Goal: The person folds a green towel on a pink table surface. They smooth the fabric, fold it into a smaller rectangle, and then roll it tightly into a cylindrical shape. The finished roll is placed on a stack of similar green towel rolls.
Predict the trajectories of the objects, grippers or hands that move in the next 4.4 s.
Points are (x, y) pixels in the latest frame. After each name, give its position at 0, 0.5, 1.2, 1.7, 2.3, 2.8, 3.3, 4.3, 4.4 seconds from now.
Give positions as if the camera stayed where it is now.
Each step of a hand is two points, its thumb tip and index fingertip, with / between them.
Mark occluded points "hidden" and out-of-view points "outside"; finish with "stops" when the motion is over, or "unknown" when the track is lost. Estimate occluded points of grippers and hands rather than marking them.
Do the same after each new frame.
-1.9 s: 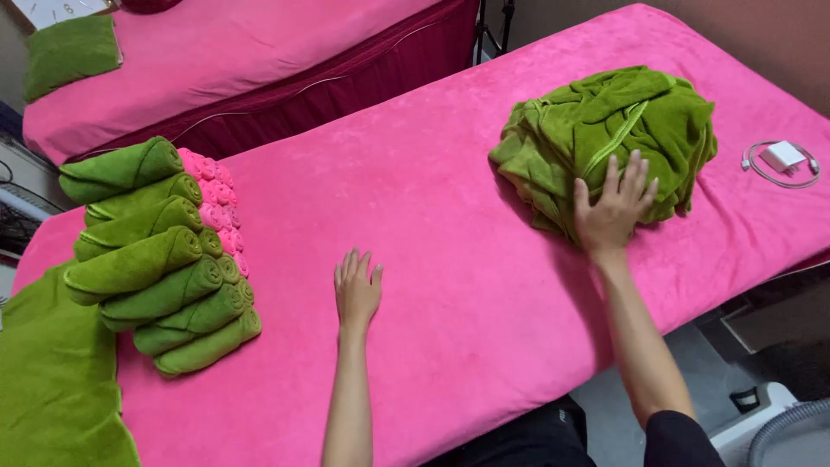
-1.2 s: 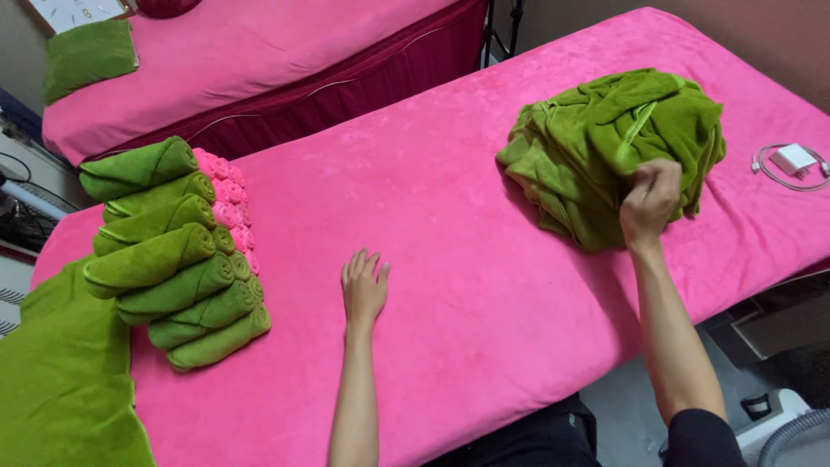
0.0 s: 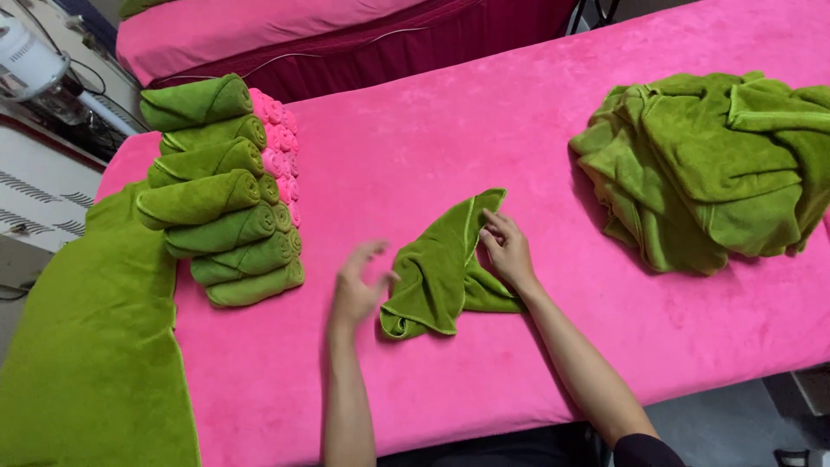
green towel: (444, 270) (449, 265) (427, 248) (428, 246) (421, 265) (418, 264) (420, 277) (371, 88) (361, 89)
left hand: (397, 274)/(387, 244) (433, 324)/(424, 296) (425, 253)/(412, 236) (435, 270)/(436, 263) (339, 268)/(338, 261) (392, 301)/(374, 273) (334, 315)/(331, 309) outside/(20, 7) outside
right hand: (481, 231)/(483, 207) (489, 229)/(486, 219) (481, 213)/(494, 192) (485, 217)/(487, 214) (464, 234)/(468, 225) (458, 227)/(458, 212) (550, 233)/(546, 233) outside unknown

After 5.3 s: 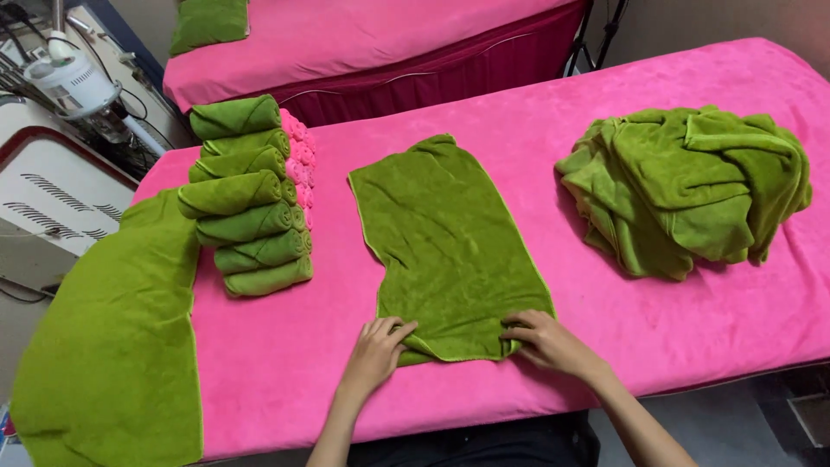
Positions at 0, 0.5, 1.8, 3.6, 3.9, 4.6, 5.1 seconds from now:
green towel: (447, 253) (448, 264) (447, 240) (444, 276) (447, 329) (442, 284) (446, 281)
left hand: (405, 348)/(414, 324) (380, 383)/(399, 373) (338, 373)/(358, 356) (356, 440)/(365, 436) (329, 461)/(345, 454) (359, 228)/(360, 226) (371, 216)/(370, 214)
right hand: (513, 348)/(500, 335) (558, 355)/(555, 352) (559, 338)/(553, 330) (563, 403)/(567, 401) (651, 443)/(645, 451) (495, 203)/(499, 199) (485, 196)/(487, 191)

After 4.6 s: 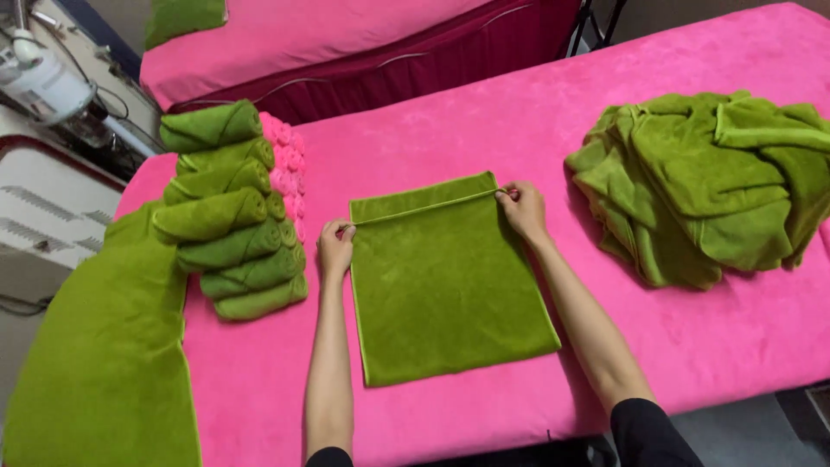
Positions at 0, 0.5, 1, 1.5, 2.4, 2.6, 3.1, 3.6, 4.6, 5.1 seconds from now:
green towel: (444, 283) (447, 279) (448, 280) (446, 280) (444, 280) (446, 281) (446, 282) (446, 283) (446, 273) (446, 301)
left hand: (352, 227)/(353, 225) (365, 214)/(363, 212) (365, 218)/(363, 211) (362, 219)/(363, 212) (357, 214)/(356, 212) (357, 216)/(355, 213) (357, 218)/(358, 212) (358, 222)/(356, 216) (352, 212)/(351, 210) (293, 275)/(288, 278)
right hand: (497, 194)/(501, 189) (487, 186)/(488, 180) (486, 182)/(486, 179) (489, 183)/(486, 175) (491, 183)/(484, 175) (494, 185)/(489, 176) (495, 186)/(495, 177) (493, 189)/(491, 181) (506, 177)/(505, 169) (578, 198)/(588, 184)

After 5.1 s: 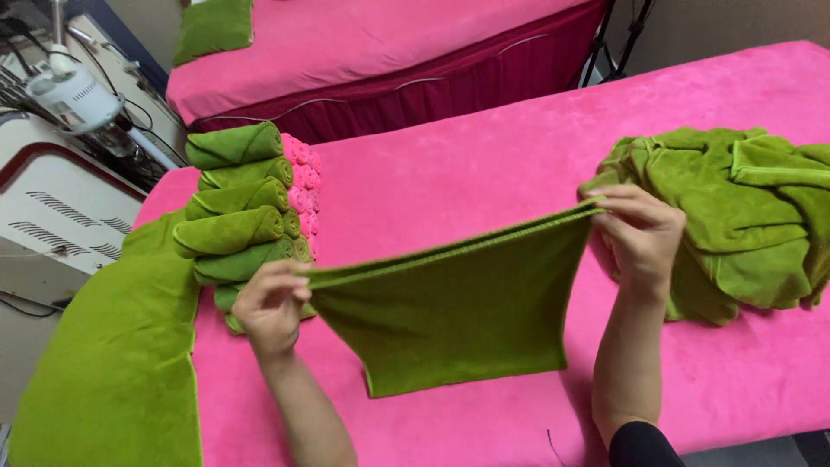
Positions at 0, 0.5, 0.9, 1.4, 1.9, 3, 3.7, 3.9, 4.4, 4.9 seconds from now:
green towel: (456, 309) (482, 380) (483, 443) (494, 452) (503, 434) (462, 304) (459, 302) stops
left hand: (312, 278)/(307, 281) (284, 377)/(277, 375) (251, 454)/(232, 452) (267, 461)/(251, 452) outside (364, 230)/(363, 228) (370, 261)/(357, 249) (371, 350)/(360, 332) (393, 401)/(395, 383) (382, 400)/(389, 385)
right hand: (585, 215)/(596, 203) (661, 304)/(682, 287) (724, 348)/(750, 332) (724, 350)/(756, 338) (760, 366)/(783, 361) (524, 204)/(526, 195) (510, 225)/(519, 202) (544, 283)/(548, 262) (559, 352)/(555, 340) (576, 365)/(569, 345)

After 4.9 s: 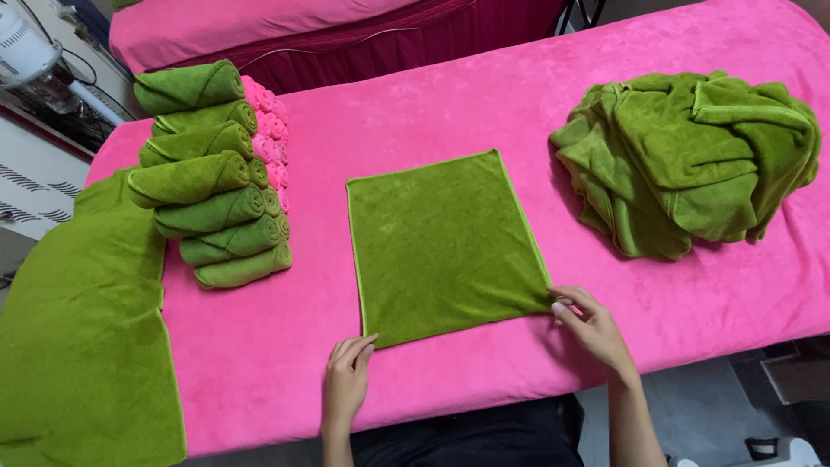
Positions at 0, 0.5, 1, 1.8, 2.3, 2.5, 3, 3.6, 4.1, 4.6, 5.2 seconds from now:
left hand: (369, 349)/(376, 335) (368, 355)/(369, 338) (367, 355)/(361, 334) (428, 282)/(406, 260) (431, 311)/(410, 286) (432, 312)/(411, 287) (491, 300)/(483, 268) (439, 227)/(430, 204) (398, 189)/(381, 174) (430, 233)/(419, 215) (485, 291)/(475, 259)
right hand: (555, 307)/(549, 289) (562, 313)/(559, 292) (559, 301)/(559, 284) (478, 260)/(493, 239) (462, 308)/(487, 268) (459, 322)/(484, 275) (500, 315)/(498, 296) (436, 214)/(438, 196) (458, 178)/(468, 161) (472, 208)/(479, 191) (504, 295)/(514, 268)

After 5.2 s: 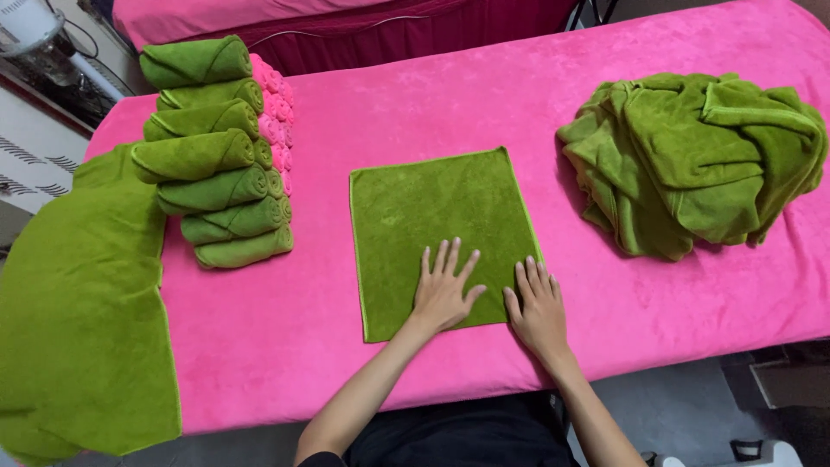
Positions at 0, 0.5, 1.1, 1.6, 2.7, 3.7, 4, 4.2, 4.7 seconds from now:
left hand: (487, 285)/(478, 253) (557, 353)/(553, 324) (571, 374)/(581, 332) (426, 239)/(414, 214) (442, 283)/(438, 257) (419, 185)/(415, 168) (370, 172)/(361, 166) (372, 173)/(362, 171) (372, 174)/(365, 178)
right hand: (505, 290)/(517, 264) (539, 321)/(535, 300) (402, 379)/(376, 320) (427, 240)/(429, 221) (447, 281)/(442, 261) (447, 177)/(452, 161) (465, 157)/(472, 144) (419, 173)/(423, 159) (426, 158)/(427, 151)

